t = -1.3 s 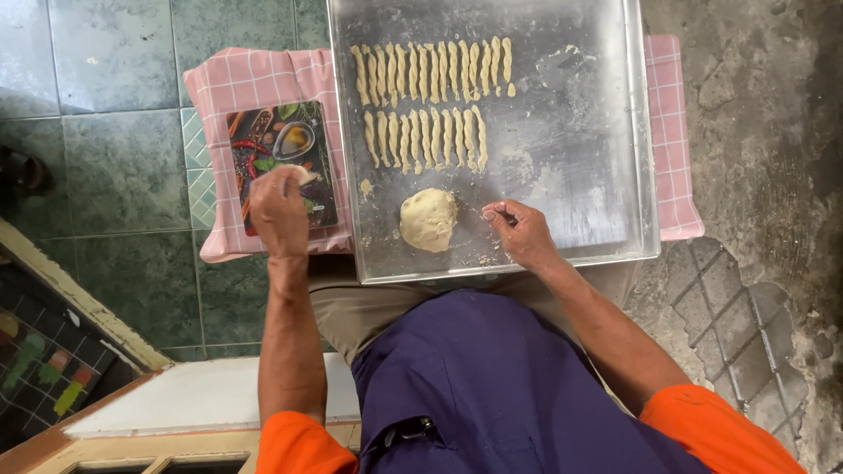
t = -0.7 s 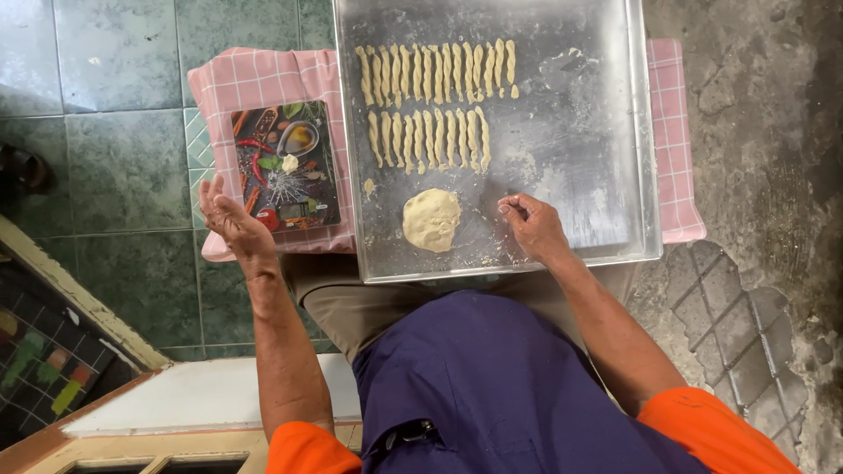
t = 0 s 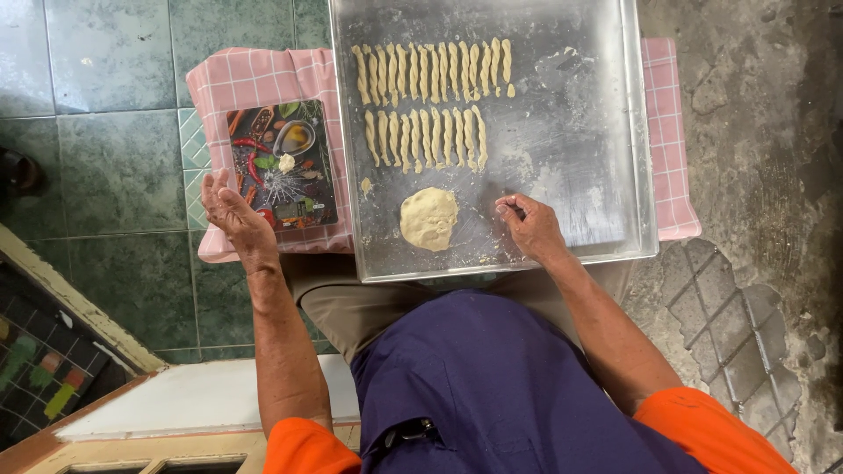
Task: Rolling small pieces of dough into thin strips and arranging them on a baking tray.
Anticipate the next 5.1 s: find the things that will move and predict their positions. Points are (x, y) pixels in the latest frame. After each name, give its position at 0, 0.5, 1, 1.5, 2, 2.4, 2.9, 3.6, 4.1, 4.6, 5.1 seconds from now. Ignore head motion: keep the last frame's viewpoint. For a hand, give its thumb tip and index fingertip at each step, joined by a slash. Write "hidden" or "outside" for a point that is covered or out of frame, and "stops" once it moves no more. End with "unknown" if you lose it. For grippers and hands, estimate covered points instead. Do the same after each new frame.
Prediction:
small piece of dough: (286, 163) (286, 163) (346, 175) (451, 232) (451, 227) (452, 234) (458, 238) (454, 229) (451, 239) (460, 244) (449, 252)
left hand: (226, 194)/(228, 170) (265, 166)/(252, 150) (346, 174)/(350, 177) (457, 235)/(456, 231) (453, 235)/(448, 229) (445, 229)/(447, 236) (463, 245)/(461, 242) (451, 230)/(451, 245) (445, 241)/(443, 242) (457, 247)/(463, 230) (446, 243)/(443, 251)
right hand: (499, 206)/(499, 208) (500, 205)/(499, 207) (486, 213)/(485, 207) (456, 240)/(454, 234) (458, 230)/(452, 224) (460, 234)/(460, 208) (463, 237)/(464, 230) (467, 225)/(470, 204) (461, 239)/(460, 229) (467, 236)/(475, 225) (455, 255)/(456, 249)

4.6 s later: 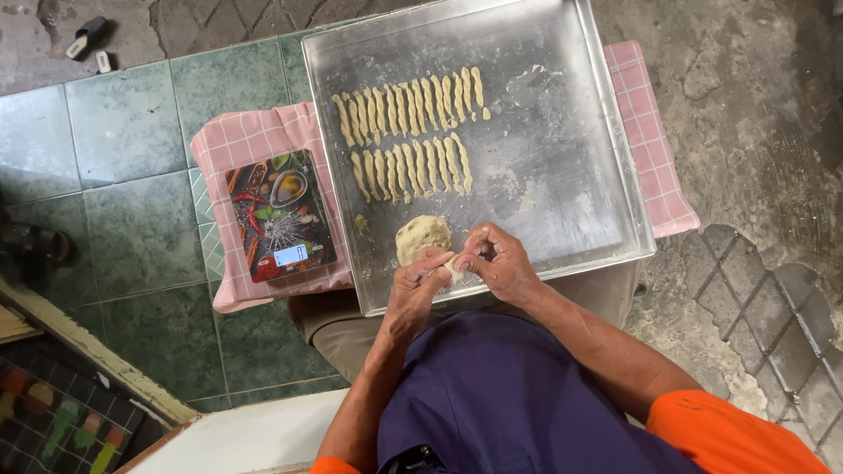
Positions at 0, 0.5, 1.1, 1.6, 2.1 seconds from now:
left hand: (451, 271)/(454, 254) (441, 268)/(440, 275) (447, 263)/(449, 261) (444, 253)/(453, 263) (454, 257)/(462, 278)
right hand: (458, 259)/(465, 248) (447, 280)/(447, 274) (455, 265)/(460, 262) (458, 266)/(461, 259) (463, 251)/(463, 248)

